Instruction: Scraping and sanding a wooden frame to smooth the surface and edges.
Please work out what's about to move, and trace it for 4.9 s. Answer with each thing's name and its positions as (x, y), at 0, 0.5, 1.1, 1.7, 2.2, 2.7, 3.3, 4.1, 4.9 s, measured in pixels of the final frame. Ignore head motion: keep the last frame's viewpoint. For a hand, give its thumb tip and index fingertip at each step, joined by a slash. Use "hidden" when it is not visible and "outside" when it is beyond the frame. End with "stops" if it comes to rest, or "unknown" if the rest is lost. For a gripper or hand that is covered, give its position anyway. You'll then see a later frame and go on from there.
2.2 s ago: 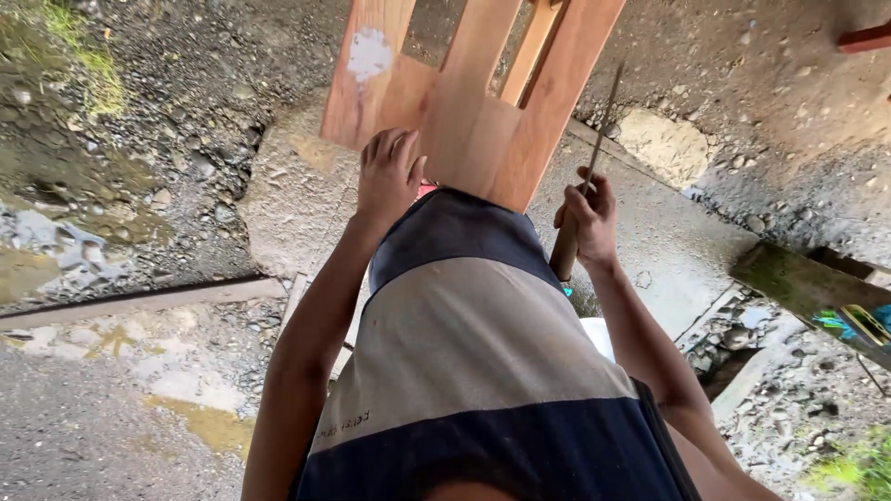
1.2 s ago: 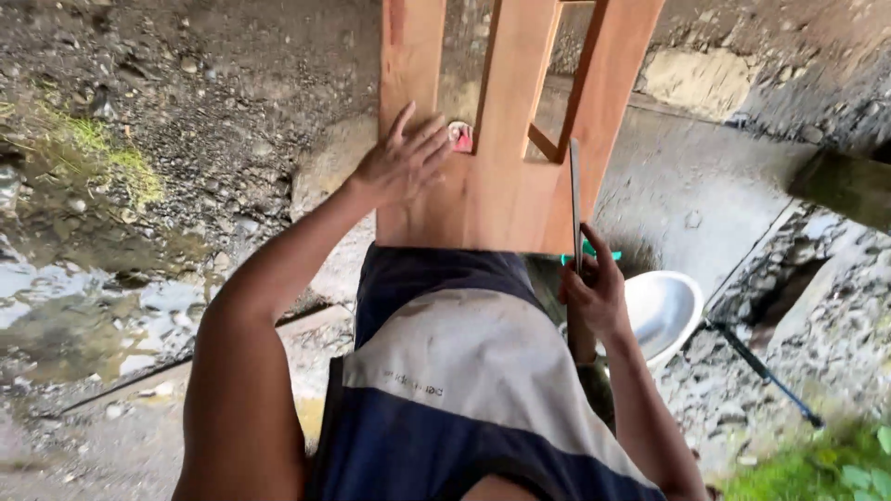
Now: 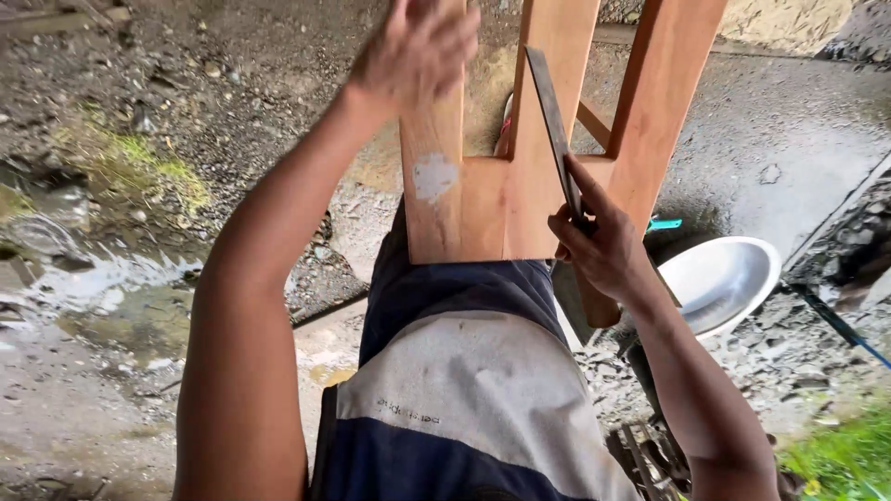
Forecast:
wide metal scraper blade with wooden handle: (571, 188) (556, 200) (552, 227) (548, 211) (546, 221) (564, 183) (566, 197) (577, 196) (573, 187)
right hand: (556, 222)/(569, 159) (553, 229)/(548, 169) (557, 242)/(529, 192) (556, 227)/(527, 176) (554, 234)/(521, 184) (579, 204)/(532, 160) (579, 210)/(534, 177) (584, 207)/(536, 172) (581, 201)/(538, 167)

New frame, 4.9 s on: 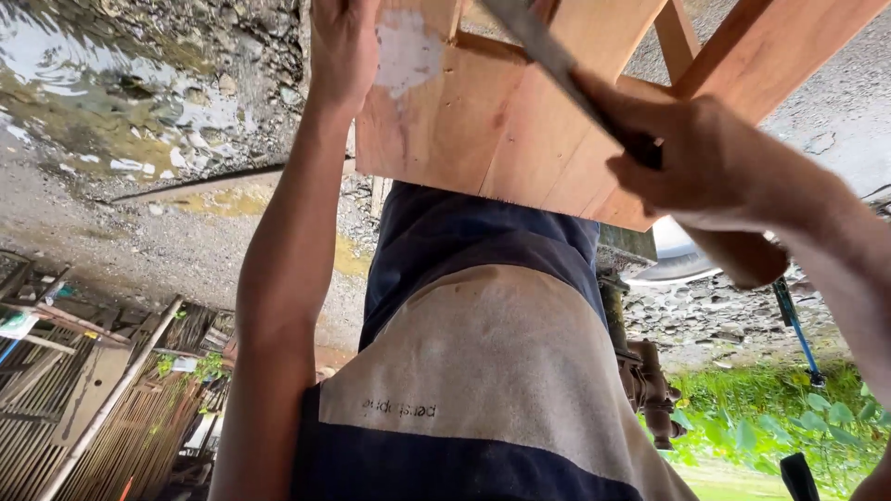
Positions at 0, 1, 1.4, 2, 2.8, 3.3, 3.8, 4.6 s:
wide metal scraper blade with wooden handle: (622, 132) (648, 114) (651, 117) (563, 162) (549, 436) (570, 401) (494, 260) (596, 195)
left hand: outside/(361, 16) outside outside outside (426, 103)/(425, 73) outside outside outside
right hand: (625, 159)/(582, 80) (623, 160)/(586, 56) (628, 151)/(589, 51) (588, 182)/(556, 74) (539, 355)/(580, 288) (540, 318)/(579, 274) (508, 235)/(502, 173) (535, 214)/(601, 153)

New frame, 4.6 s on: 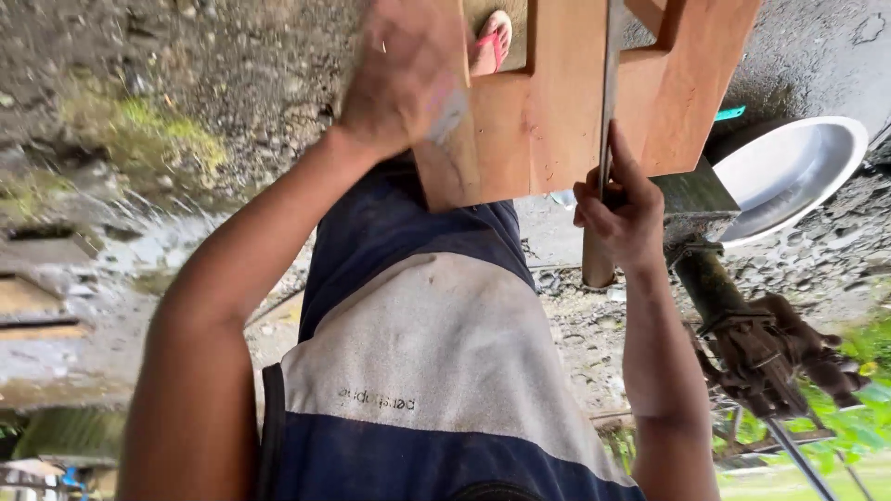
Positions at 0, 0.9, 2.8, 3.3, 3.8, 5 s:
wide metal scraper blade with wooden handle: (606, 139) (554, 252) hidden hidden hidden hidden
left hand: (448, 73)/(457, 36) (466, 87)/(478, 60) unknown
right hand: (583, 190)/(614, 124) (506, 247)/(558, 212) outside outside outside outside

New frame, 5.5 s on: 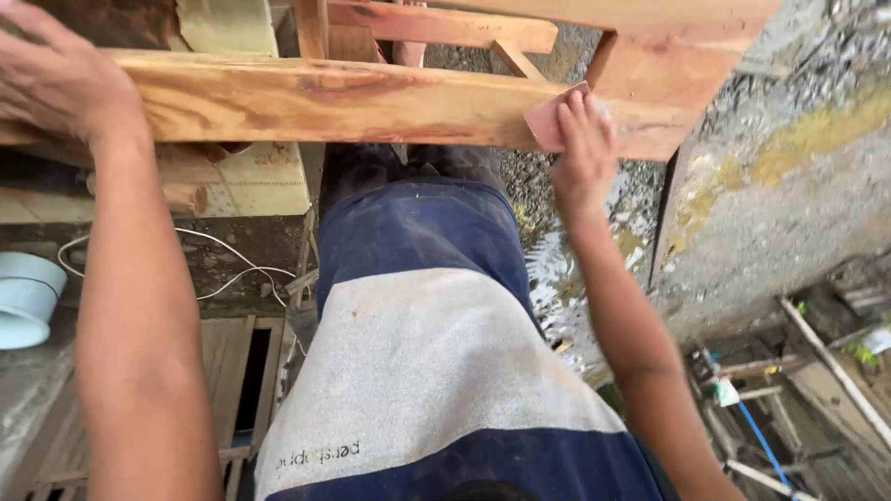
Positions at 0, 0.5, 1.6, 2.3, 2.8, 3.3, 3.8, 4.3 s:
reddish sandpaper piece: (555, 120) (367, 111) (376, 100) (417, 108) (539, 119) (690, 163) (550, 133) (275, 97)
left hand: (5, 9)/(21, 39) (22, 24)/outside (27, 37)/outside (39, 39)/(10, 45) (29, 35)/(31, 55) (128, 40)/(62, 38) (289, 102)/(284, 64) outside
right hand: (575, 122)/(566, 106) (397, 132)/(362, 83) (409, 132)/(388, 78) (463, 122)/(441, 77) (532, 124)/(520, 97) (685, 171)/(689, 154) (549, 131)/(547, 114) (283, 102)/(275, 90)

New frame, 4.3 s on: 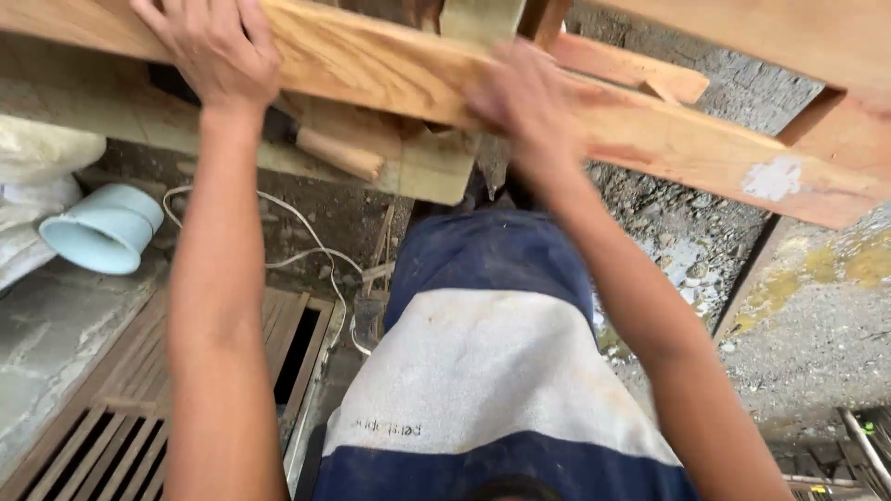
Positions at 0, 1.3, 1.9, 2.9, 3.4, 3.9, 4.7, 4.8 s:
reddish sandpaper piece: (494, 95) (537, 110) (488, 111) (541, 111) (714, 159) (533, 103) (801, 248) (772, 269)
left hand: outside outside outside outside outside outside (406, 71)/(397, 19) (537, 115)/(549, 70)
right hand: (497, 101)/(498, 89) (552, 117)/(529, 88) (486, 93)/(475, 68) (555, 124)/(573, 86) (692, 142)/(687, 142) (544, 127)/(571, 90) (816, 258)/(797, 245) (795, 287)/(765, 274)

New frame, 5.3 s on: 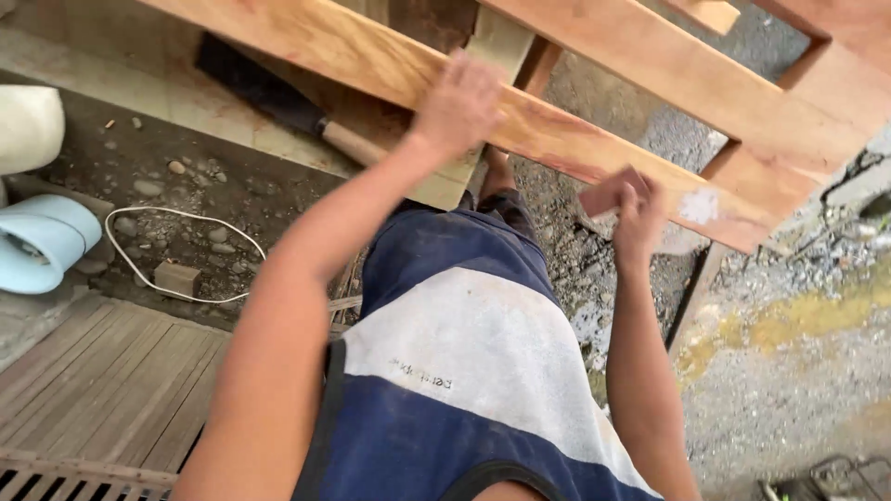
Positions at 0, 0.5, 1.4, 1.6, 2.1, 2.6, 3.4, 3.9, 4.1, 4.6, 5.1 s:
wide metal scraper blade with wooden handle: (295, 111) (300, 113) (683, 269) (697, 265) (662, 253) (675, 246) (680, 242) (685, 234) (686, 232) (687, 233) (700, 221)
reddish sandpaper piece: (610, 193) (482, 103) (478, 120) (478, 120) (478, 120) hidden hidden hidden hidden hidden hidden
left hand: (490, 107)/(494, 82) (322, 104)/(245, 93) (673, 197)/(685, 167) (704, 195)/(725, 154) (681, 172)/(670, 167) stops
right hand: (625, 187)/(634, 174) (443, 140)/(447, 112) (652, 284)/(655, 279) (661, 283)/(667, 280) (638, 277)/(687, 260) (643, 266)/(696, 255) (648, 262)/(703, 249) (650, 257)/(705, 243) (651, 256)/(705, 243) (655, 254)/(707, 241) (665, 251)/(720, 235)

